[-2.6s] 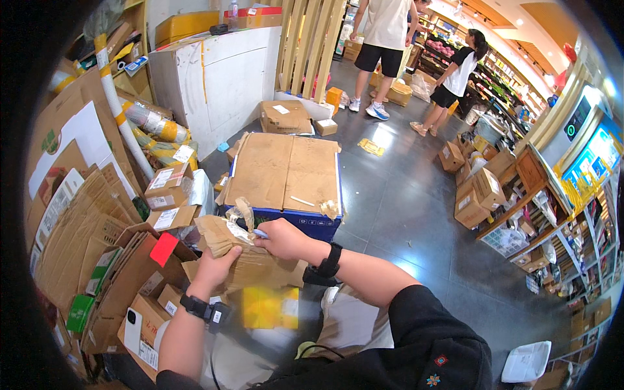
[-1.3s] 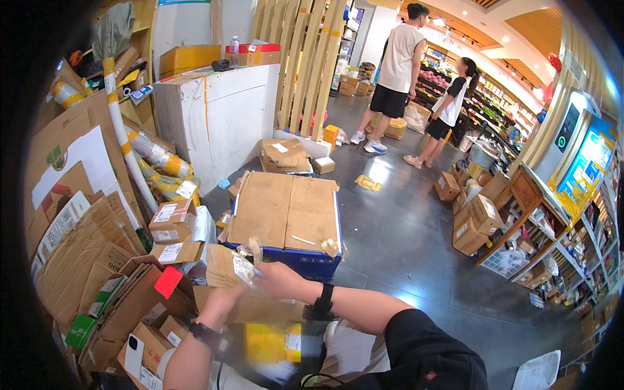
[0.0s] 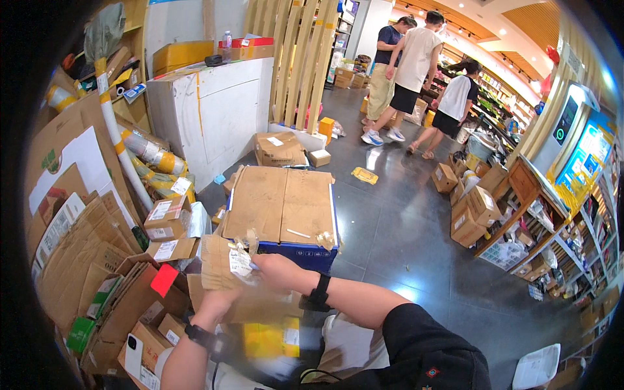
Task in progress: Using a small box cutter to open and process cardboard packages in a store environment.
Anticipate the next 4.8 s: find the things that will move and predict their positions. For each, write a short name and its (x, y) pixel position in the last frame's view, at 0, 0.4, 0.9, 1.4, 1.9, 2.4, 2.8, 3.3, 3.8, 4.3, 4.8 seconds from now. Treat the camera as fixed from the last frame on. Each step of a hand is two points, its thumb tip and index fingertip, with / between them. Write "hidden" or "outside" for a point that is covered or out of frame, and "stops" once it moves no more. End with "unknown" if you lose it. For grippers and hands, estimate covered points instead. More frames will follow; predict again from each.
flattened brown cardboard box: (228, 270) (223, 273) (233, 277) (232, 276) (229, 275) (229, 276) (233, 276) (239, 272) (237, 282) (223, 269) (215, 272)
small blue box cutter: (253, 265) (254, 272) (261, 265) (249, 277) (249, 276) (246, 277) (262, 266) (269, 254) (267, 249) (263, 252) (251, 272)
left hand: (240, 287)/(238, 279) (239, 285)/(237, 275) (242, 292)/(239, 281) (244, 292)/(243, 275) (241, 290)/(237, 273) (233, 286)/(236, 278) (242, 284)/(242, 275) (242, 283)/(241, 274) (227, 284)/(226, 274) (221, 277)/(218, 269) (224, 281)/(220, 274)
right hand: (254, 273)/(257, 265) (253, 286)/(254, 269) (263, 274)/(261, 265) (253, 290)/(253, 273) (249, 286)/(252, 278) (244, 292)/(246, 276) (250, 277)/(256, 271) (257, 266)/(263, 265) (261, 253)/(260, 255) (253, 255)/(263, 263) (245, 282)/(254, 273)

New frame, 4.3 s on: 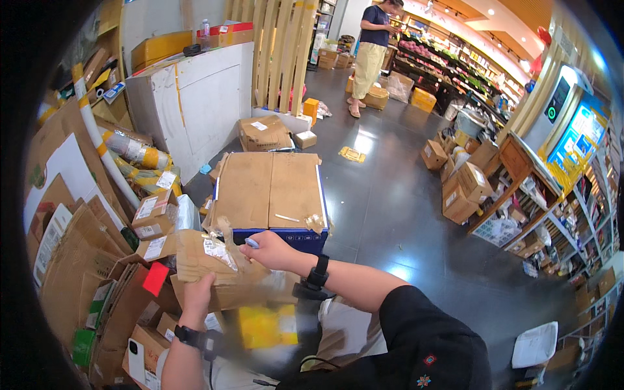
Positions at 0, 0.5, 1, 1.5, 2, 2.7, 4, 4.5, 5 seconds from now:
flattened brown cardboard box: (213, 263) (205, 267) (205, 264) (210, 261) (214, 255) (213, 259) (218, 238) (211, 256) (218, 256)
small blue box cutter: (252, 243) (242, 264) (251, 249) (246, 257) (249, 253) (242, 262) (265, 221) (266, 232) (276, 214)
strip of packing tape with torn label: (220, 247) (220, 249) (216, 241) (217, 241) (224, 236) (229, 245) (218, 213) (213, 230) (223, 230)
left hand: (212, 272)/(209, 264) (215, 276)/(212, 269) (220, 267)/(217, 260) (228, 276)/(222, 267) (227, 272)/(221, 265) (226, 269)/(217, 259) (208, 262)/(197, 254) (213, 261)/(213, 255) (219, 265)/(218, 262)
right hand: (242, 247)/(253, 254) (236, 275)/(245, 265) (239, 262)/(247, 254) (236, 267)/(243, 262) (240, 262)/(248, 261) (240, 266)/(244, 262) (247, 245)/(257, 250) (261, 239)/(264, 237) (265, 220)/(261, 216)

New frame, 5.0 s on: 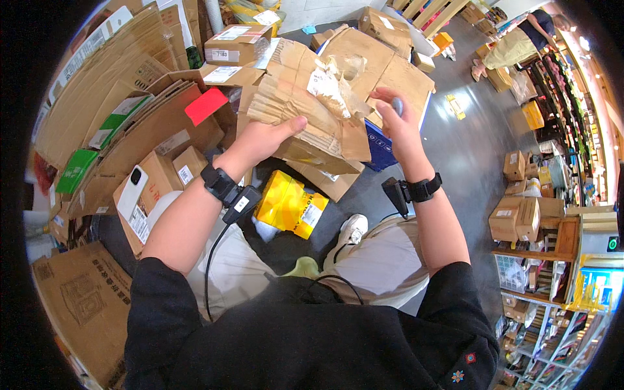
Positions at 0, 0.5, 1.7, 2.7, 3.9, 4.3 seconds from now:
flattened brown cardboard box: (306, 107) (303, 115) (335, 107) (314, 108) (365, 97) (365, 107)
small blue box cutter: (398, 106) (352, 125) (392, 102) (373, 111) (402, 113) (405, 119)
strip of packing tape with torn label: (331, 84) (331, 99) (362, 88) (347, 90) (397, 88) (397, 93)
left hand: (304, 117)/(299, 113) (298, 129)/(296, 115) (296, 136)/(295, 116) (310, 119)/(311, 106) unknown
right hand: (383, 103)/(380, 97) (335, 131)/(352, 95) (349, 121)/(361, 98) (352, 111)/(359, 102) (388, 107)/(393, 97) (392, 109)/(395, 103)

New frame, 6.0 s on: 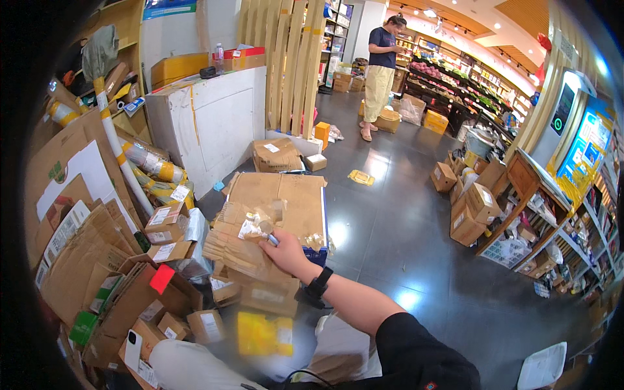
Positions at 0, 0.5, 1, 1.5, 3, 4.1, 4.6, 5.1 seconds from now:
flattened brown cardboard box: (244, 244) (243, 246) (241, 248) (230, 261) (231, 265) (185, 255) stops
small blue box cutter: (272, 239) (271, 236) (278, 232) (267, 244) (316, 196) (361, 198) (364, 202) (335, 225)
strip of packing tape with torn label: (258, 223) (259, 225) (255, 221) (234, 233) (281, 211) (336, 206) (344, 209) (315, 226)
right hand: (262, 241)/(267, 237) (261, 239)/(265, 232) (265, 238)/(270, 233) (249, 250)/(258, 245) (298, 197)/(302, 195) (345, 195)/(349, 193) (351, 201)/(354, 200) (325, 225)/(330, 221)

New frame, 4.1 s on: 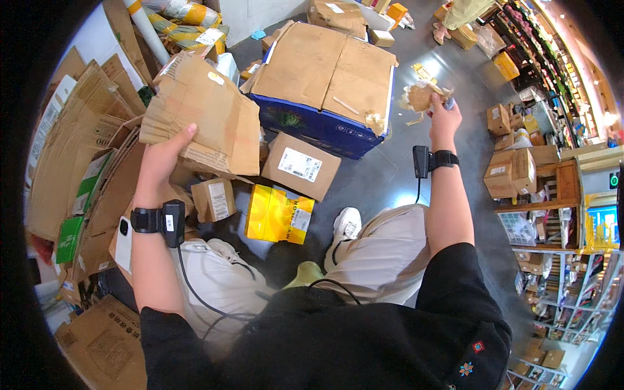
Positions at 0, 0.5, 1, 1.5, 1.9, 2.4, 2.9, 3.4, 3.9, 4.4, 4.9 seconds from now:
flattened brown cardboard box: (203, 113) (214, 111) (210, 111) (211, 114) (215, 113) (217, 112) (210, 120) (208, 124) (215, 123) (215, 123) (220, 118)
small blue box cutter: (449, 102) (446, 108) (406, 117) (411, 133) (396, 141) (386, 134) (380, 128) (375, 123) (388, 117) (369, 127) (392, 104)
strip of packing tape with torn label: (421, 97) (423, 104) (386, 108) (383, 119) (380, 127) (374, 129) (372, 126) (371, 129) (376, 130) (370, 133) (382, 131)
left hand: (192, 127)/(187, 117) (203, 119)/(199, 110) (201, 120)/(197, 110) (208, 121)/(203, 116) (209, 121)/(204, 116) (208, 122)/(202, 116) (199, 133)/(195, 128) (198, 139)/(192, 132) (202, 138)/(196, 129) (203, 138)/(198, 127) (209, 136)/(204, 120)
right hand: (433, 90)/(436, 90) (433, 99)/(434, 99) (395, 111)/(400, 109) (399, 127)/(403, 126) (387, 139)/(389, 135) (383, 135)/(386, 127) (377, 132)/(376, 122) (374, 132)/(374, 124) (384, 123)/(385, 113) (373, 131)/(370, 122) (384, 101)/(391, 105)

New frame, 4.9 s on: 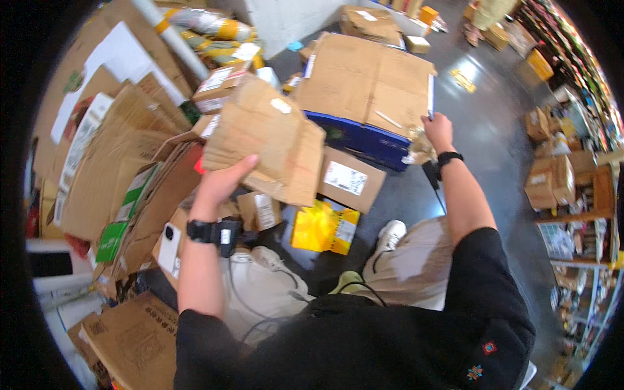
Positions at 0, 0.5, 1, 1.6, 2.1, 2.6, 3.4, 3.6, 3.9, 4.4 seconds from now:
flattened brown cardboard box: (263, 138) (286, 140) (283, 137) (303, 113) (310, 123) (297, 139) (303, 136) (312, 145) (314, 152) (317, 152)
small blue box cutter: (430, 116) (377, 113) (374, 114) (383, 127) (364, 148) (352, 154) (349, 147) (347, 152) (327, 167) hidden
left hand: (253, 156)/(247, 140) (265, 167)/(260, 142) (268, 176)/(261, 144) (278, 162)/(288, 136) (287, 159)/(283, 108) (288, 167)/(283, 154) (309, 156)/(300, 160) (304, 146)/(308, 150) (306, 144)/(316, 147) (298, 156)/(304, 153)
right hand: (422, 114)/(429, 118) (355, 109)/(373, 117) (349, 130)/(359, 96) (365, 143)/(364, 119) (364, 143)/(355, 131) (354, 148)/(340, 138) (330, 154)/(336, 141) (332, 159)/(337, 145) (325, 170)/(323, 156) (320, 177)/(323, 164)

